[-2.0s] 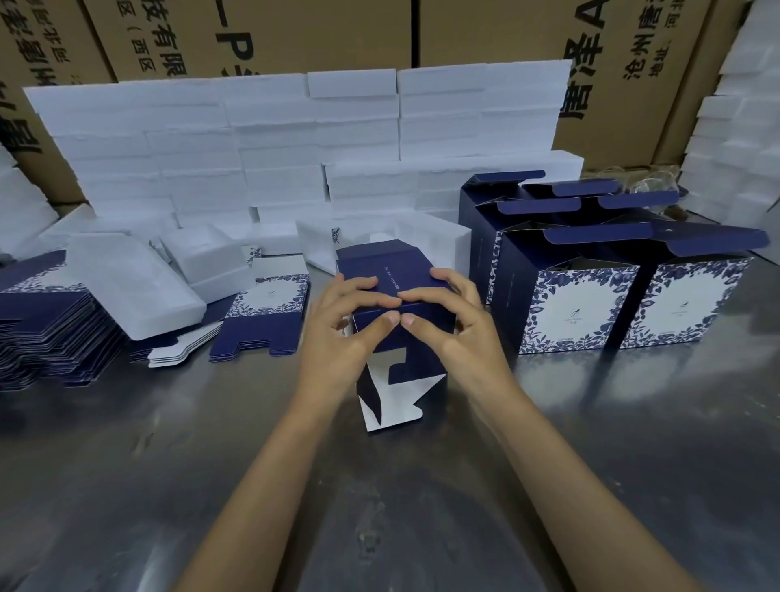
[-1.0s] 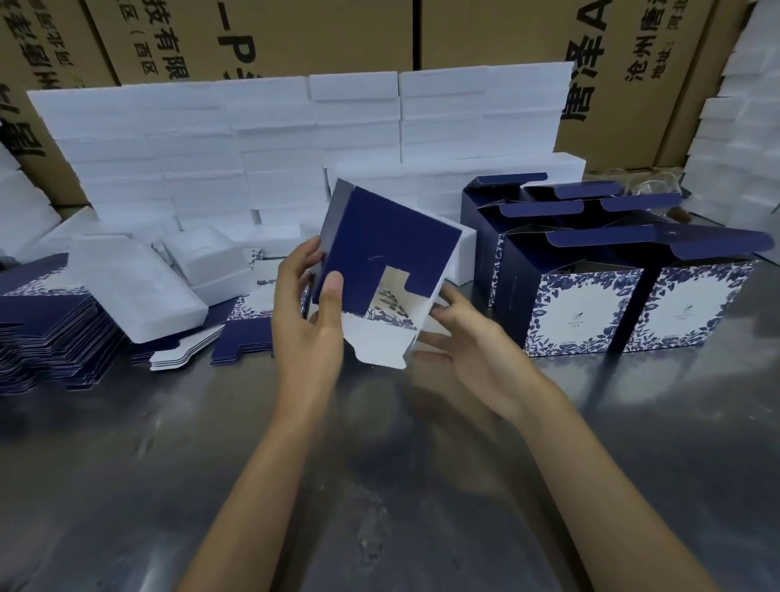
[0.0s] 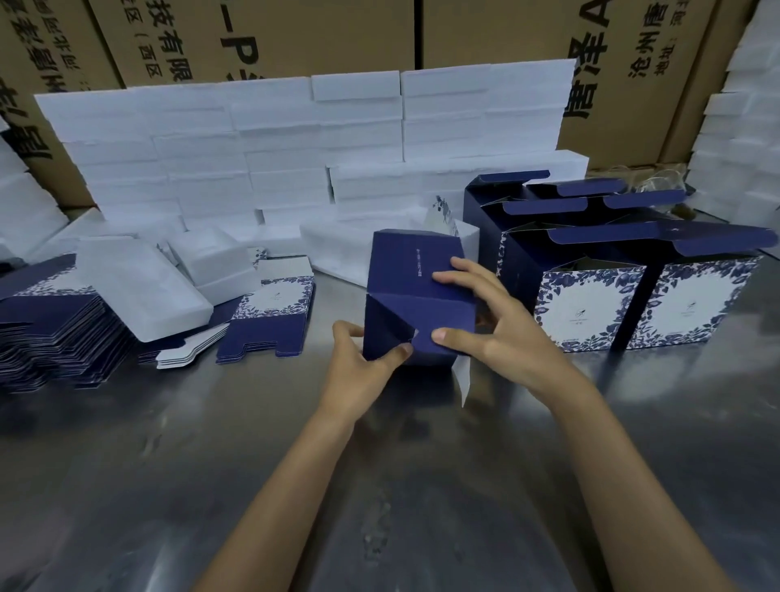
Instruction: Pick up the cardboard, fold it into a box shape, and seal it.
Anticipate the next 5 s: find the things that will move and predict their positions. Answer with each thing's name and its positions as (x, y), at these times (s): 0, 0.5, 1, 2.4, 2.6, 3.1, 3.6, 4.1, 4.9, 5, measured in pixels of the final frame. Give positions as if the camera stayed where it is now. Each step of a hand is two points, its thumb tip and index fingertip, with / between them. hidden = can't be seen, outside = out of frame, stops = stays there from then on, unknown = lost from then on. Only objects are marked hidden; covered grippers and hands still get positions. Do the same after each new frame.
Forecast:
navy floral cardboard box: (419, 299) (414, 305) (415, 303) (423, 298) (418, 295) (436, 288) (433, 286) (425, 295) (428, 335) (430, 335)
left hand: (409, 341)/(371, 333) (405, 324)/(386, 266) (405, 319)/(405, 301) (424, 339)/(407, 312) (423, 338)/(368, 276) (414, 338)/(381, 268) (399, 298)/(385, 264) (361, 292)/(350, 260) (385, 303)/(368, 318) (386, 290)/(368, 315)
right hand: (433, 336)/(431, 280) (431, 329)/(429, 292) (418, 321)/(420, 305) (430, 362)/(437, 297) (424, 346)/(443, 291) (443, 303)/(460, 287) (443, 293)/(454, 281) (478, 310)/(473, 281) (440, 306)/(463, 258) (440, 307)/(469, 251)

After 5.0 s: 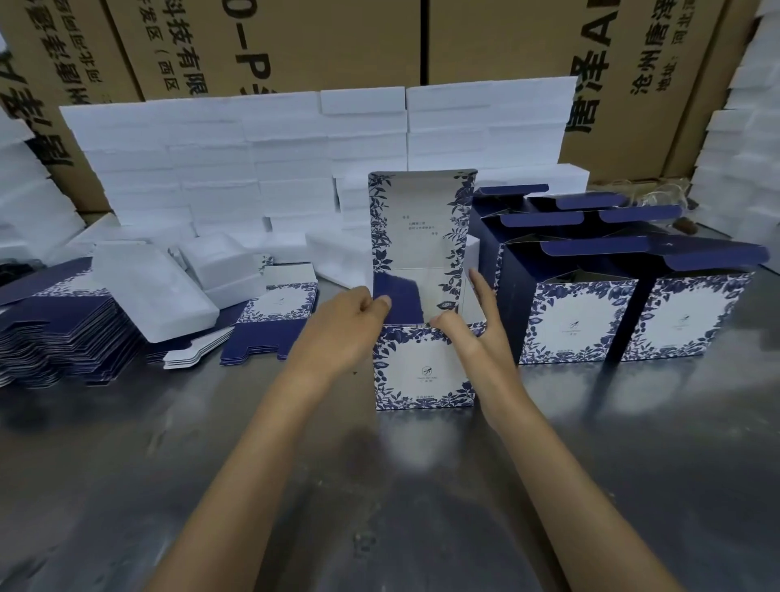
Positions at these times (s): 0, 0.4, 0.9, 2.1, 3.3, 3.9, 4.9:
navy floral cardboard box: (424, 342) (424, 341) (424, 341) (429, 351) (430, 355) (437, 365) (437, 370)
left hand: (383, 298)/(365, 322) (378, 293)/(364, 316) (383, 280)/(370, 307) (388, 301)/(391, 278) (379, 289)/(379, 257) (407, 276)/(415, 284) (403, 270)/(399, 267)
right hand: (434, 315)/(464, 262) (438, 316)/(458, 260) (439, 313)/(460, 258) (451, 300)/(490, 327) (477, 275)/(463, 243) (434, 278)/(425, 289) (441, 274)/(449, 277)

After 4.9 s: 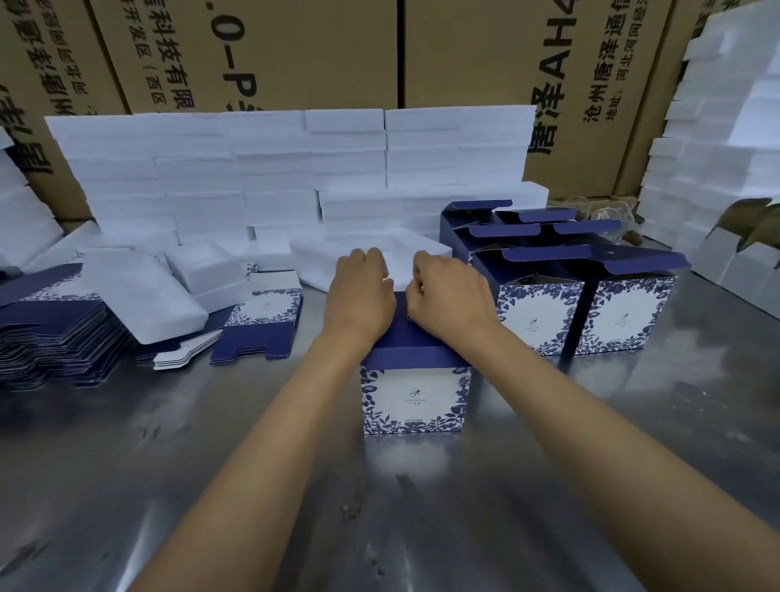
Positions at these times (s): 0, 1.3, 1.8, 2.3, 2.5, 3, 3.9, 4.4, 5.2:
navy floral cardboard box: (414, 364) (427, 346) (477, 150) (550, 167) (539, 184) (538, 175) stops
navy floral cardboard box: (262, 315) (262, 315) (262, 315) (262, 315) (262, 315) (262, 315) (264, 309) (263, 287) (386, 260)
left hand: (383, 274)/(379, 271) (401, 340)/(411, 313) (444, 144)/(459, 118) (530, 149)/(542, 133) (519, 162)/(529, 142) (480, 154)/(488, 116) (278, 340)/(239, 320) (268, 302)/(237, 299) (334, 325)/(307, 290)
right hand: (416, 277)/(424, 280) (454, 337)/(447, 309) (530, 131)/(515, 95) (587, 147)/(588, 124) (562, 177)/(579, 138) (490, 155)/(493, 115) (287, 321)/(287, 339) (250, 281)/(260, 290) (421, 297)/(432, 268)

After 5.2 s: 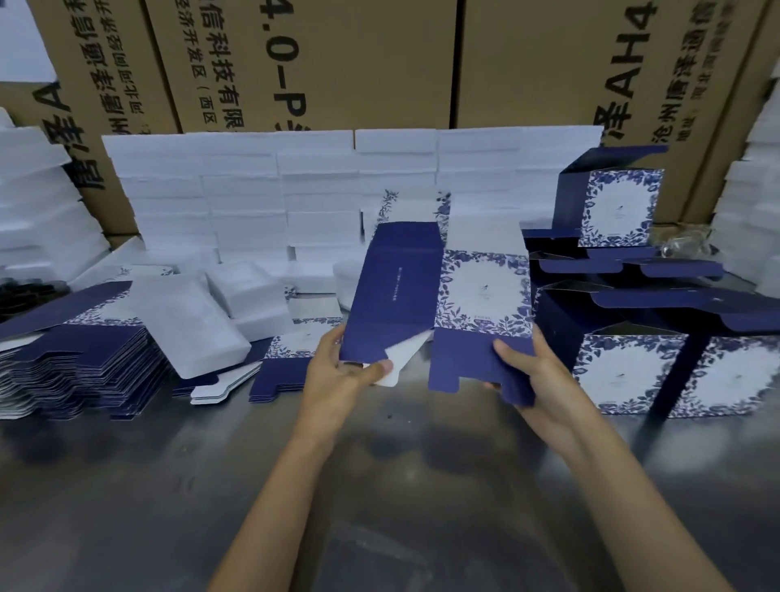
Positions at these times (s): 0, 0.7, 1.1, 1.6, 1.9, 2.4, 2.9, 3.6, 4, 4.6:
navy floral cardboard box: (441, 293) (464, 329) (438, 345) (421, 373) (432, 388) (422, 372) (432, 362) (421, 362) stops
left hand: (388, 368)/(359, 327) (399, 393)/(438, 349) (385, 364)/(359, 332) (379, 353)/(356, 342) (371, 339)/(371, 347) (354, 352)/(351, 362) (430, 387)/(418, 322) (434, 375)/(429, 334) (418, 374)/(422, 339) (426, 376)/(424, 338)
right hand: (489, 341)/(501, 308) (518, 333)/(488, 328) (497, 378)/(479, 365) (491, 381)/(477, 363) (492, 366)/(480, 358) (496, 363)/(479, 365) (513, 350)/(498, 348) (448, 394)/(447, 351) (460, 405)/(480, 414) (469, 374)/(490, 391)

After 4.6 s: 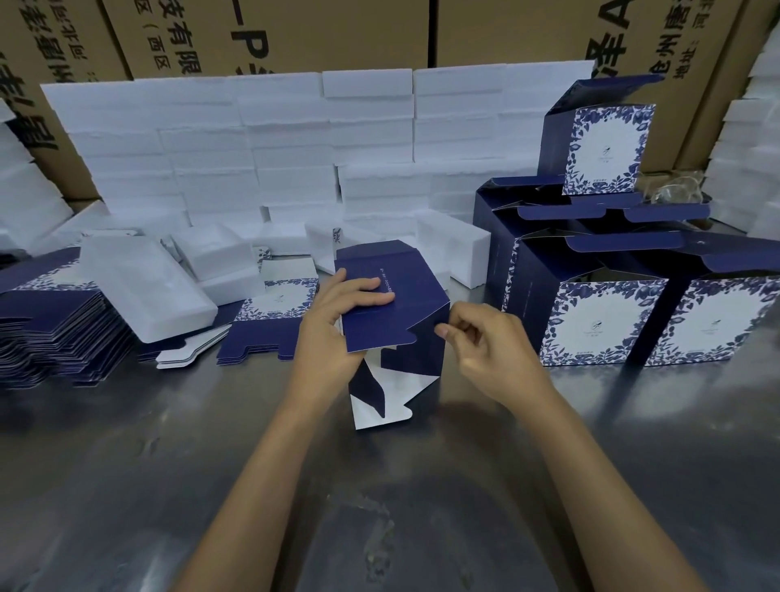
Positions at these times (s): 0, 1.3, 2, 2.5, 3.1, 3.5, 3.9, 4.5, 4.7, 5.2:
navy floral cardboard box: (392, 320) (402, 323) (393, 303) (398, 259) (399, 306) (399, 306) (398, 311) (399, 315) (399, 313) (401, 308)
left hand: (392, 330)/(388, 290) (400, 317)/(399, 299) (360, 292)/(361, 271) (372, 305)/(350, 276) (445, 404)/(457, 426) (395, 321)/(393, 294) (393, 315)/(398, 295) (401, 315)/(402, 298) (397, 314)/(400, 294) (430, 351)/(428, 329)
right hand: (439, 327)/(460, 343) (418, 314)/(419, 295) (456, 295)/(436, 305) (465, 273)/(449, 242) (432, 329)/(421, 296) (430, 324)/(420, 295) (419, 320)/(415, 293) (428, 314)/(421, 296) (442, 309)/(435, 288) (455, 309)/(452, 275)

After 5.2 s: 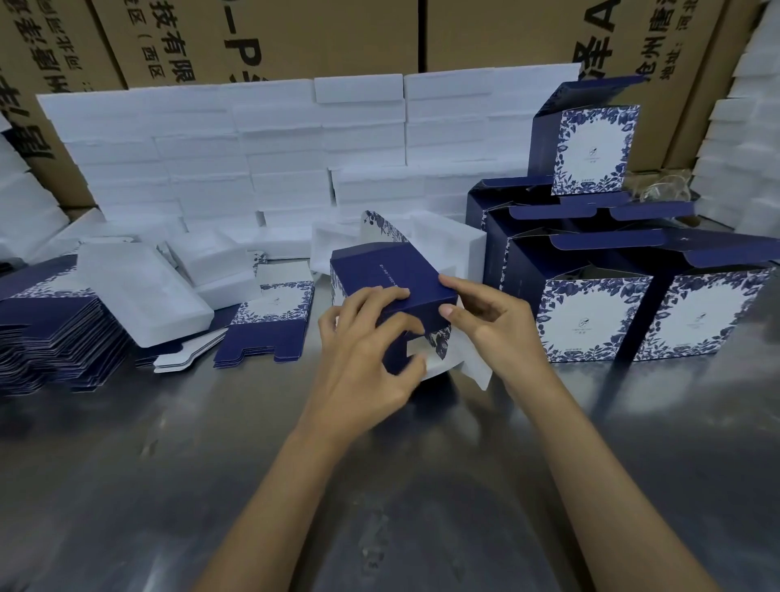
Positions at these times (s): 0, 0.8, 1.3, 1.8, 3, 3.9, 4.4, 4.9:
navy floral cardboard box: (392, 309) (394, 303) (400, 305) (396, 305) (428, 334) (432, 336) (428, 337) (423, 346)
left hand: (421, 350)/(419, 328) (402, 347)/(382, 277) (397, 353)/(362, 280) (389, 342)/(356, 270) (382, 304)/(392, 304) (383, 285)/(390, 291) (394, 273)/(385, 267) (382, 293)/(379, 270)
right hand: (445, 309)/(443, 275) (415, 341)/(424, 303) (418, 319)/(432, 311) (413, 311)/(420, 306) (441, 308)/(458, 262) (458, 310)/(459, 265) (444, 285)/(447, 267) (454, 298)/(478, 330)

